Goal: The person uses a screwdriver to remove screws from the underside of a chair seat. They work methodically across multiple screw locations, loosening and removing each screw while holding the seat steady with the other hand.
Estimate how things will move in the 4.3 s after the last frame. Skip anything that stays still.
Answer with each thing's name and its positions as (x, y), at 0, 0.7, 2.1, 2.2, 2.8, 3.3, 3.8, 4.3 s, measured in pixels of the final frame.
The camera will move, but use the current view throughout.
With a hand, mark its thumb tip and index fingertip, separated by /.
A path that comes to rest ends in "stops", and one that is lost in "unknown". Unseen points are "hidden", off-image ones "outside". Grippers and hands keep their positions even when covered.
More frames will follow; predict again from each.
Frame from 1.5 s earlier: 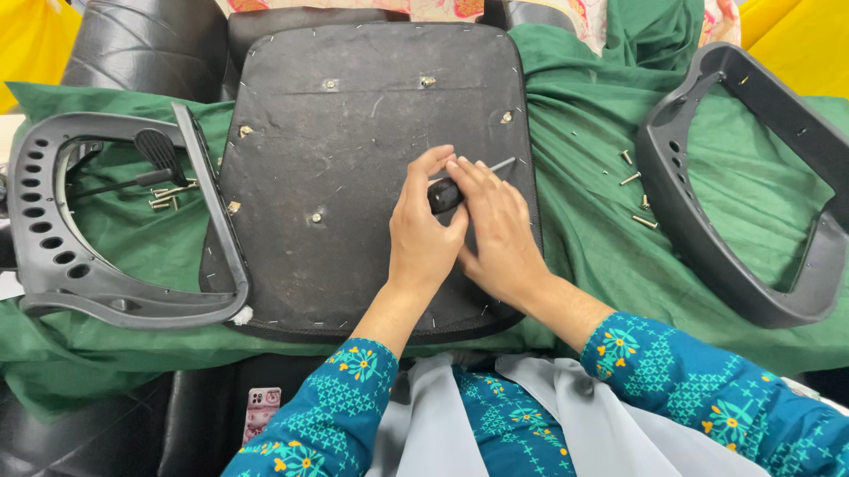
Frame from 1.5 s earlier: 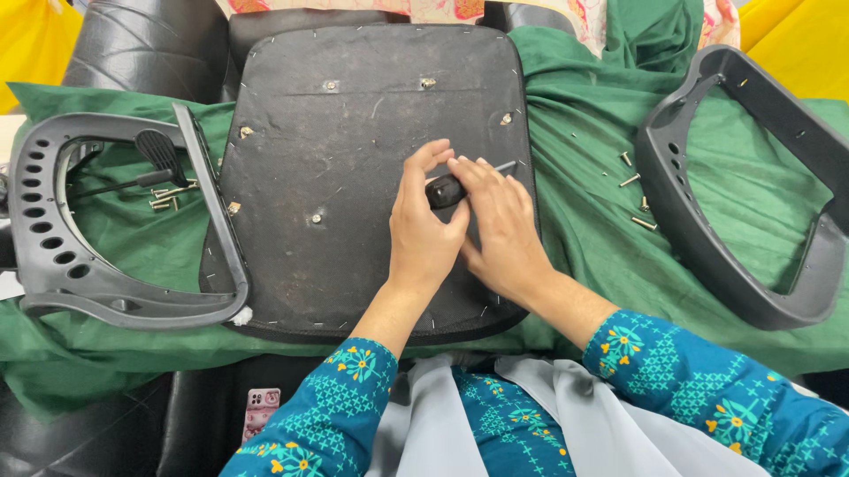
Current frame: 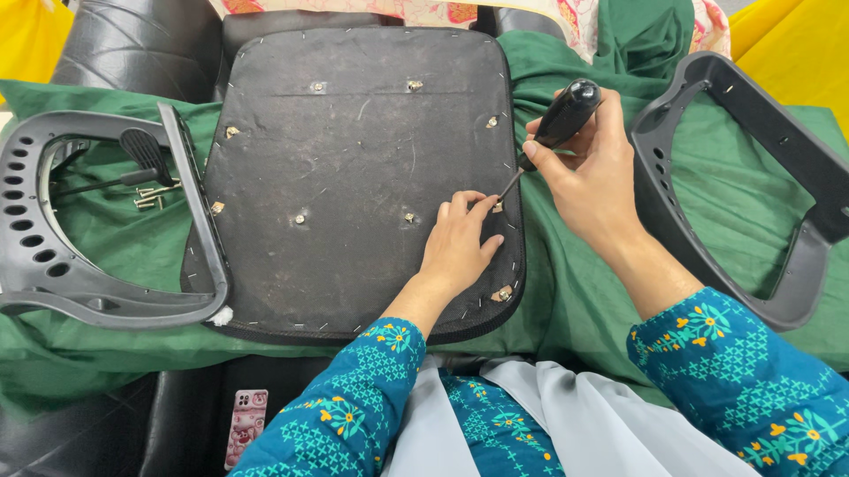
black-handled screwdriver: (548, 136) (547, 151) (530, 157) (530, 152) (528, 151) (517, 165) (515, 177) (521, 166)
left hand: (498, 242)/(492, 196) (501, 247)/(495, 203) (418, 222)/(375, 187) stops
right hand: (531, 146)/(563, 105) (548, 109)/(555, 117) (537, 110)/(546, 100) (547, 109)/(555, 85) (543, 112)/(550, 95) (522, 121)/(529, 116) (509, 133)/(522, 118) (530, 125)/(532, 106)

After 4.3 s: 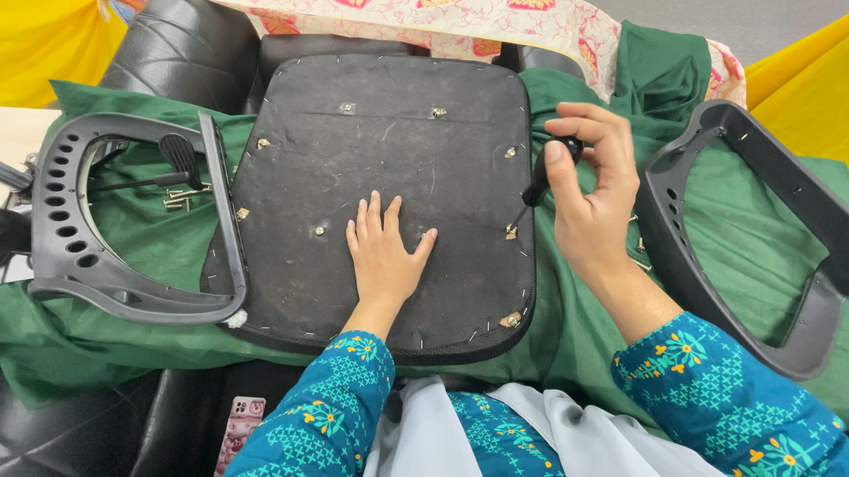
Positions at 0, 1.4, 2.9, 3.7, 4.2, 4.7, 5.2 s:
right hand: (551, 144)/(553, 127) (539, 142)/(556, 135) (570, 142)/(579, 127) (571, 134)/(573, 122) (563, 136)/(569, 122) (554, 134)/(563, 122) (551, 140)/(562, 129)

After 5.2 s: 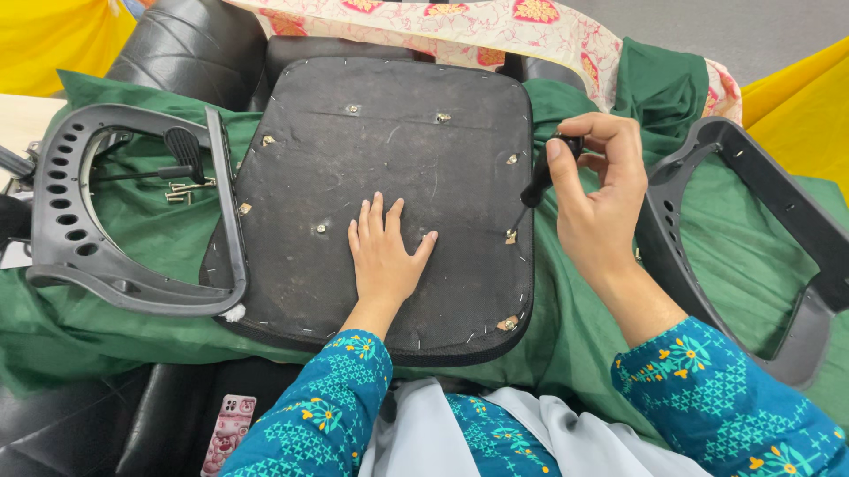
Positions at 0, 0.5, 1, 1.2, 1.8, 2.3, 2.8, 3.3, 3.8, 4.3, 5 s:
black-handled screwdriver: (540, 179) (543, 182) (543, 188) (548, 179) (547, 176) (537, 186) (539, 197) (556, 184) (560, 177) (553, 182) (552, 183)
right hand: (556, 143)/(567, 133) (553, 139)/(561, 131) (549, 148)/(559, 138) (570, 152)/(573, 134) (567, 150)/(570, 133) (553, 153)/(555, 143) (540, 161)/(554, 153) (572, 150)/(577, 138) (583, 145)/(587, 131) (566, 148)/(573, 136) (570, 149)/(583, 137)

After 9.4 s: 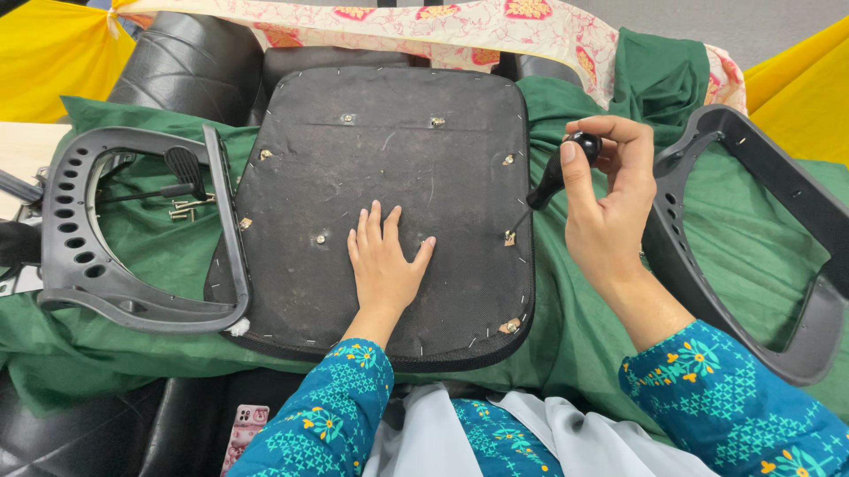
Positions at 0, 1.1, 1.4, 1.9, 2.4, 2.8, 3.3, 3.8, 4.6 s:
right hand: (568, 144)/(584, 130) (540, 154)/(561, 148) (561, 149)/(572, 133) (556, 148)/(570, 143) (550, 154)/(568, 149) (575, 148)/(582, 129) (578, 147)/(583, 136) (555, 153)/(566, 144) (562, 156)/(571, 146)

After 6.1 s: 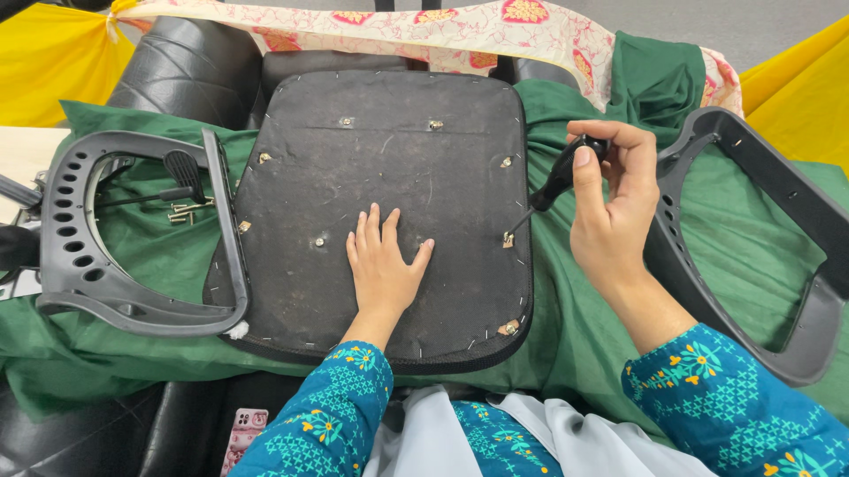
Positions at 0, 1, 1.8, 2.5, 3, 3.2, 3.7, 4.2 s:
black-handled screwdriver: (556, 182) (540, 201) (533, 201) (544, 195) (545, 196) (545, 198) (554, 186) (550, 189)
right hand: (580, 149)/(590, 131) (544, 166)/(566, 156) (537, 168)/(555, 157) (549, 164)/(561, 154) (553, 170)/(571, 149) (547, 166)/(564, 155) (573, 167)/(567, 137) (559, 162)/(563, 140)

